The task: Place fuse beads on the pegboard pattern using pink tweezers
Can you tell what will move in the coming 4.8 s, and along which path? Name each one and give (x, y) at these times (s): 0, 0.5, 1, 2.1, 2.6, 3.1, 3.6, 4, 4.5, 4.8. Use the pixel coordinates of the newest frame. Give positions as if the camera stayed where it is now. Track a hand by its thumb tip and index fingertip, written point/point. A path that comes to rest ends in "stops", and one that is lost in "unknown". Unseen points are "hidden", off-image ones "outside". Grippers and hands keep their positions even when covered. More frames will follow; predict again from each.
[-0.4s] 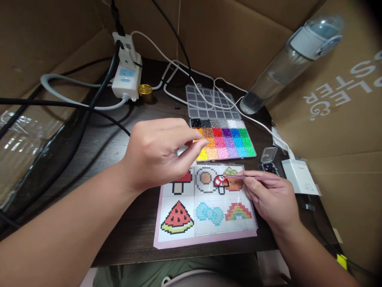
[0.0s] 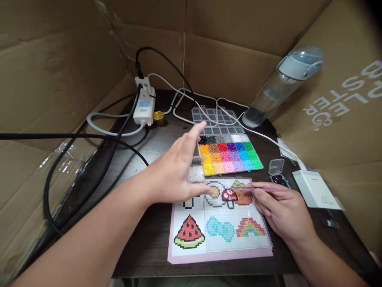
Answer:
pink tweezers: (260, 189) (261, 189) (251, 167) (223, 172) stops
left hand: (210, 190)/(208, 123) (196, 185)/(203, 130) (196, 185)/(200, 131) (195, 186)/(204, 135) stops
right hand: (252, 190)/(246, 186) (252, 191)/(245, 187) (239, 168)/(234, 164) (214, 174)/(210, 173) (214, 174)/(211, 173) (214, 174)/(211, 173) (214, 173)/(211, 173) (214, 174)/(210, 174) (213, 174)/(210, 175) (215, 174)/(212, 172)

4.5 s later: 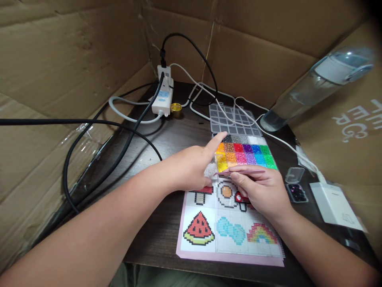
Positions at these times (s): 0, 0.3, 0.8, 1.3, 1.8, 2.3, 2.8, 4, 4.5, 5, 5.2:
pink tweezers: (241, 172) (243, 171) (263, 172) (288, 195) (281, 197) (281, 196) (274, 168) (242, 170) (242, 170) (239, 171) (238, 171)
right hand: (229, 172)/(225, 173) (231, 172)/(227, 170) (253, 172)/(249, 168) (271, 192)/(265, 189) (267, 195)/(261, 191) (267, 194)/(261, 190) (261, 170)/(256, 166) (230, 170)/(226, 167) (231, 170)/(228, 168) (228, 171)/(225, 170) (227, 171)/(224, 170)

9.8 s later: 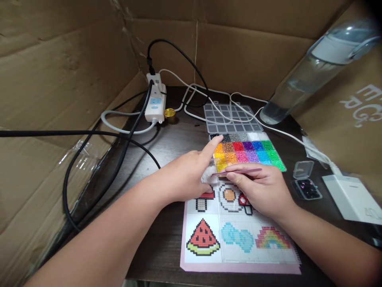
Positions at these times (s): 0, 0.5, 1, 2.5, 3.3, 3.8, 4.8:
pink tweezers: (238, 171) (241, 170) (293, 182) (285, 196) (285, 196) (287, 196) (292, 186)
right hand: (228, 173)/(223, 172) (230, 171)/(227, 170) (276, 181)/(270, 178) (272, 193)/(265, 192) (271, 194)/(265, 192) (274, 194)/(267, 192) (279, 186)/(272, 179)

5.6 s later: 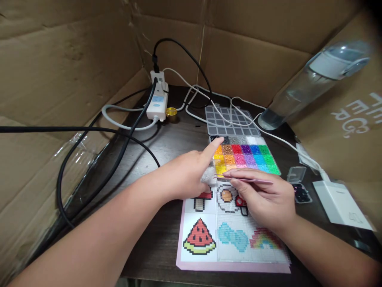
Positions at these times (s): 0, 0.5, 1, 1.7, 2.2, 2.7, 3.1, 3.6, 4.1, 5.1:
pink tweezers: (244, 179) (241, 180) (238, 180) (237, 178) (237, 178) (238, 176) (238, 179) (236, 177) (237, 178) (271, 172)
right hand: (233, 178)/(227, 176) (230, 178)/(225, 176) (228, 179)/(222, 179) (227, 178)/(221, 178) (226, 177)/(220, 176) (227, 177)/(222, 175) (226, 179)/(220, 178) (225, 178)/(219, 178) (225, 177)/(219, 177) (257, 172)/(255, 170)

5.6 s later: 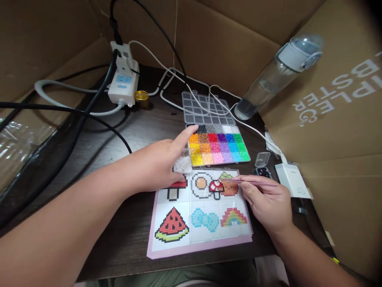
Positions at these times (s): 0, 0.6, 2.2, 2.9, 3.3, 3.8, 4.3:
pink tweezers: (253, 183) (246, 183) (247, 163) (215, 160) stops
right hand: (239, 182)/(235, 180) (238, 182)/(233, 181) (236, 164)/(231, 161) (205, 161)/(201, 163) (204, 163)/(199, 165) stops

